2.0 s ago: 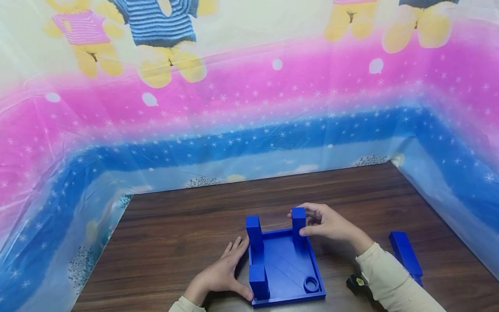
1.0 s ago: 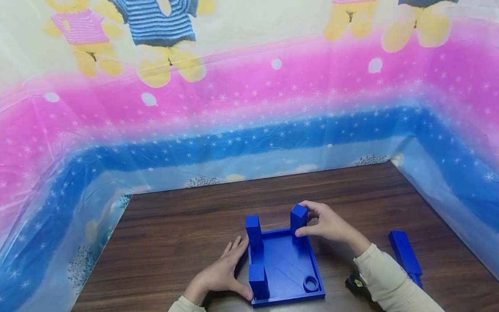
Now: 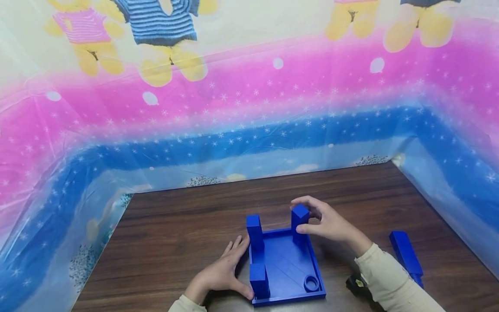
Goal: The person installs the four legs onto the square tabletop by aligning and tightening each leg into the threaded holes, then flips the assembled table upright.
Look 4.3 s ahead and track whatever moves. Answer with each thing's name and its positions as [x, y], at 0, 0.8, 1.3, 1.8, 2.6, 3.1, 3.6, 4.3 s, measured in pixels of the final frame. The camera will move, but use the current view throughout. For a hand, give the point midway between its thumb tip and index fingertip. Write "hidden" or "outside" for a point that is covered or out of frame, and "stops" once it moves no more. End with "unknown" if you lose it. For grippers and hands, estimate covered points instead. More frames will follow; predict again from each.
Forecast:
right hand: [288, 213] [292, 213] [293, 216] [291, 214] [292, 211] [292, 212] [292, 217] [295, 221]

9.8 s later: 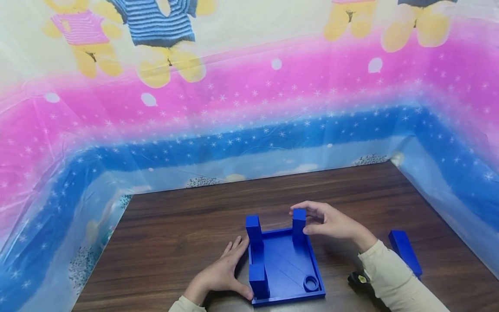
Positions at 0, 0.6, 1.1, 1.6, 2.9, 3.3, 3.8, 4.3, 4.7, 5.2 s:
right hand: [290, 216] [289, 218] [288, 218] [288, 218] [289, 219] [288, 218] [306, 197] [355, 189] [381, 212] [382, 239]

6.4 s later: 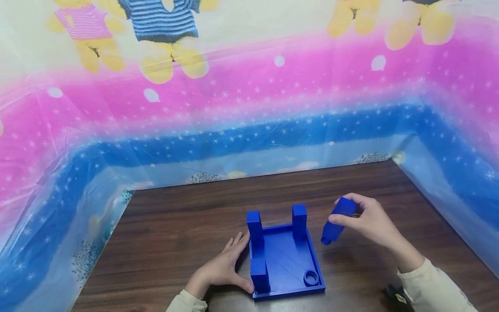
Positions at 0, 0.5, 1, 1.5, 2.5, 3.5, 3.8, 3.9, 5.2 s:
blue square tabletop with two legs attached: [286, 263] [286, 263] [286, 263] [286, 262] [285, 246] stops
blue table leg: [299, 220] [299, 220] [299, 220] [299, 220] [295, 207] stops
blue table leg: [338, 220] [318, 249] [314, 260] [315, 259] [314, 243] stops
left hand: [248, 253] [247, 253] [247, 253] [247, 251] [249, 235] stops
right hand: [324, 209] [302, 235] [295, 252] [294, 253] [296, 237] [297, 235] [296, 235] [296, 235] [298, 243]

